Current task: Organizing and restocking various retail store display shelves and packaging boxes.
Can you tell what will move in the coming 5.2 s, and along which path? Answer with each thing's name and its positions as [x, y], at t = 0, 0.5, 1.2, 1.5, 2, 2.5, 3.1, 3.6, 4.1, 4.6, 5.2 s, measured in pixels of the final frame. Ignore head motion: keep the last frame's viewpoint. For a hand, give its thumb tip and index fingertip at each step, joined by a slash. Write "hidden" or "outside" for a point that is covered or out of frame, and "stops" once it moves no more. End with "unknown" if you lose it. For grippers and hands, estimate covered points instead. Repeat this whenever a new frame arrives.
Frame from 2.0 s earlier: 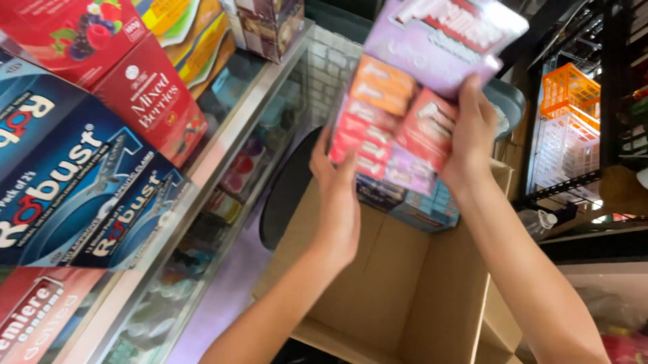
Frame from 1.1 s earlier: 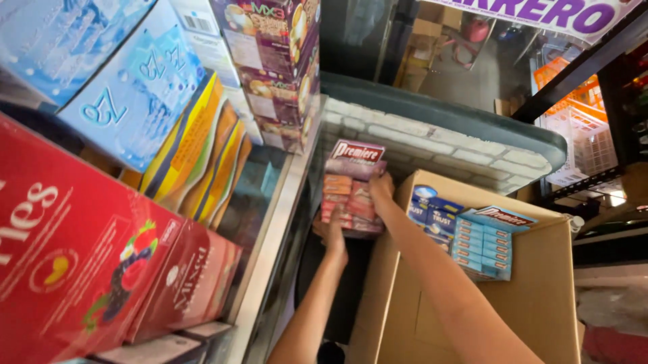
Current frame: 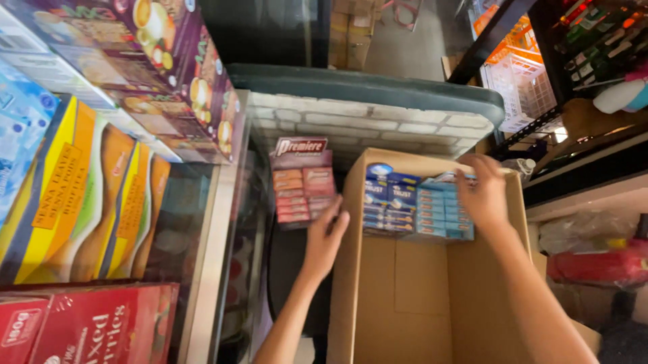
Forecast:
dark blue Trust condom display box: [390, 202] [390, 202] [420, 225] [417, 220] [417, 223] [410, 221] [414, 250] [507, 249] [358, 205] [298, 236] [294, 202]
large open cardboard box: [430, 268] [433, 314] [448, 318] stops
left hand: [346, 218]/[339, 199] [380, 299]/[367, 256] [410, 231]/[395, 216] [411, 235]/[380, 217] [429, 258]/[402, 238] [406, 247]/[380, 235] [397, 261]/[382, 249] [472, 286]/[457, 260] [306, 273]/[295, 245] [263, 270]/[253, 251] [256, 225]/[250, 216]
right hand: [461, 171]/[464, 160] [527, 294]/[547, 269] [476, 259]/[478, 246] [441, 238]/[437, 232] [426, 257]/[422, 251] [427, 254]/[423, 262] [428, 276]/[424, 275] [532, 299]/[516, 272] [396, 251]/[387, 240] [319, 266]/[313, 253] [321, 220]/[319, 218]

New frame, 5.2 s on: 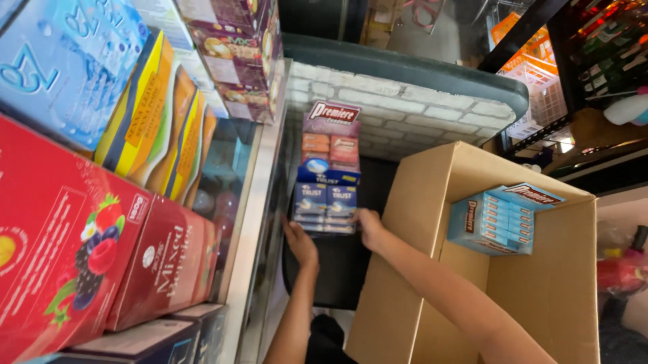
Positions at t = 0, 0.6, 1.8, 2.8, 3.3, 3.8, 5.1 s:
dark blue Trust condom display box: [326, 199] [325, 192] [311, 222] [267, 327] stops
light blue Premiere condom display box: [499, 220] [499, 220] [496, 253] [441, 214] [556, 209] [414, 144] [357, 152]
left hand: [294, 221]/[285, 212] [293, 218]/[301, 217] [305, 237]/[303, 228] [430, 229]/[418, 226] [557, 256]/[532, 228] [385, 188]/[370, 165] [350, 177]/[353, 172]
right hand: [353, 217]/[351, 215] [354, 164]/[340, 169] [536, 226]/[530, 217] [485, 236]/[478, 239] [601, 267]/[575, 254] [435, 185]/[429, 185] [379, 154]/[369, 155]

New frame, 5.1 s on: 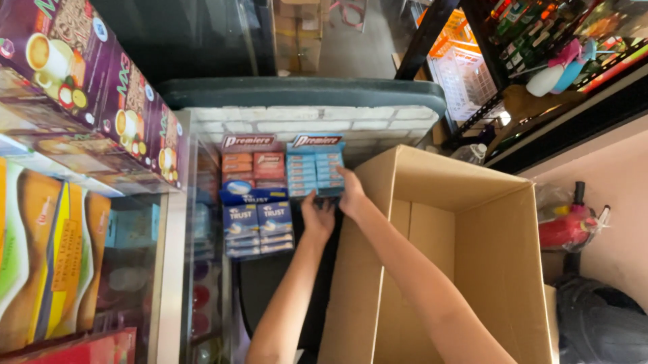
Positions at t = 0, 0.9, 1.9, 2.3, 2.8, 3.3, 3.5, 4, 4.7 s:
light blue Premiere condom display box: [315, 168] [311, 264] stops
large open cardboard box: [440, 268] [474, 336] outside outside outside outside hidden hidden hidden
left hand: [313, 193]/[315, 186] [426, 347]/[409, 301] outside outside outside unknown
right hand: [337, 167]/[327, 169] outside outside outside outside outside outside outside outside

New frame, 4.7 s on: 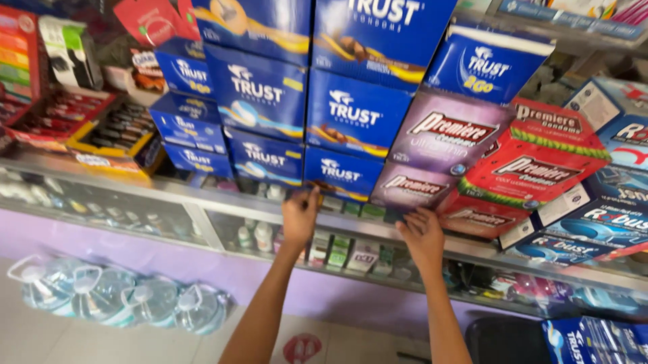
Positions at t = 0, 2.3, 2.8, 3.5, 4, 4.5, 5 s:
yellow Cloud 9 chocolate tray: [119, 134] [119, 134] [119, 134] [119, 134] [124, 127] [125, 127] [101, 113]
left hand: [317, 190]/[315, 207] [331, 219]/[334, 208] [337, 227]/[341, 217] [123, 161]/[97, 141] [68, 156]/[56, 134] [66, 155]/[61, 136] [15, 134]/outside

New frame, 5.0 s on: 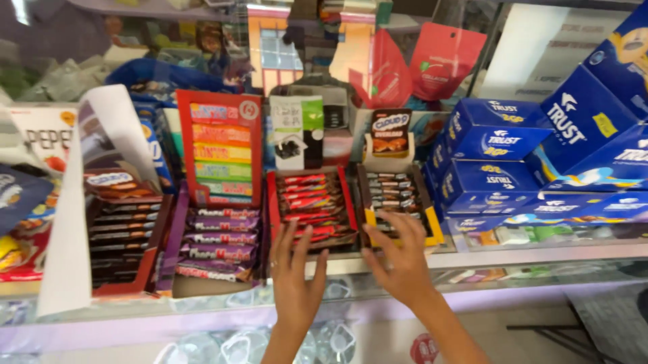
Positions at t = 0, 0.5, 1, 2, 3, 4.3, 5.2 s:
white, green and black snack packet: [297, 131] [297, 131] [297, 131] [346, 190] [268, 211] stops
red rainbow-striped candy pack: [222, 149] [222, 149] [222, 149] [222, 149] [226, 152] [262, 85] [259, 85]
purple Choco Mucho display box: [217, 246] [217, 246] [217, 246] [217, 246] [222, 242] [221, 234] [252, 232]
left hand: [325, 254]/[307, 228] [319, 247]/[289, 208] [310, 249]/[303, 204] [340, 218]/[334, 215] [240, 294]/[243, 257] [221, 303]/[237, 264] [214, 170]/[214, 155]
right hand: [368, 249]/[374, 223] [345, 246]/[349, 226] [343, 246]/[349, 222] [351, 227]/[366, 188] [253, 131]/[270, 110] [295, 66]/[306, 42] [290, 70]/[302, 38]

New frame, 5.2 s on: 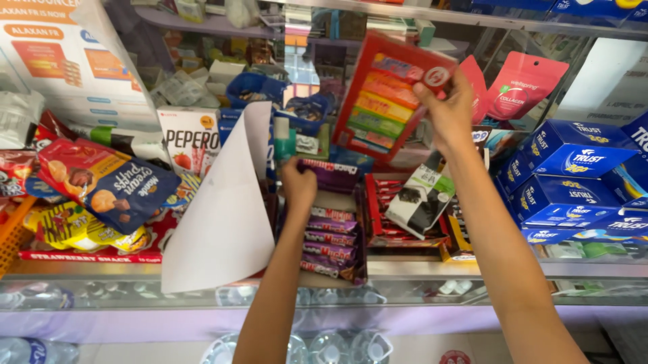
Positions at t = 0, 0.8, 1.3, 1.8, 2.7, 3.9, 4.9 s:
red rainbow-striped candy pack: [393, 98] [339, 138] [333, 132] stops
left hand: [305, 171]/[304, 158] [347, 297]/[316, 244] [342, 298]/[320, 249] [343, 293]/[316, 254] [349, 280]/[351, 264] [364, 262]/[354, 242] [355, 260]/[344, 238]
right hand: [413, 87]/[429, 61] [360, 128]/[377, 106] [363, 205]/[365, 191] [345, 284]/[314, 216] [328, 215]/[317, 196] [334, 213]/[329, 197] [356, 228]/[336, 208]

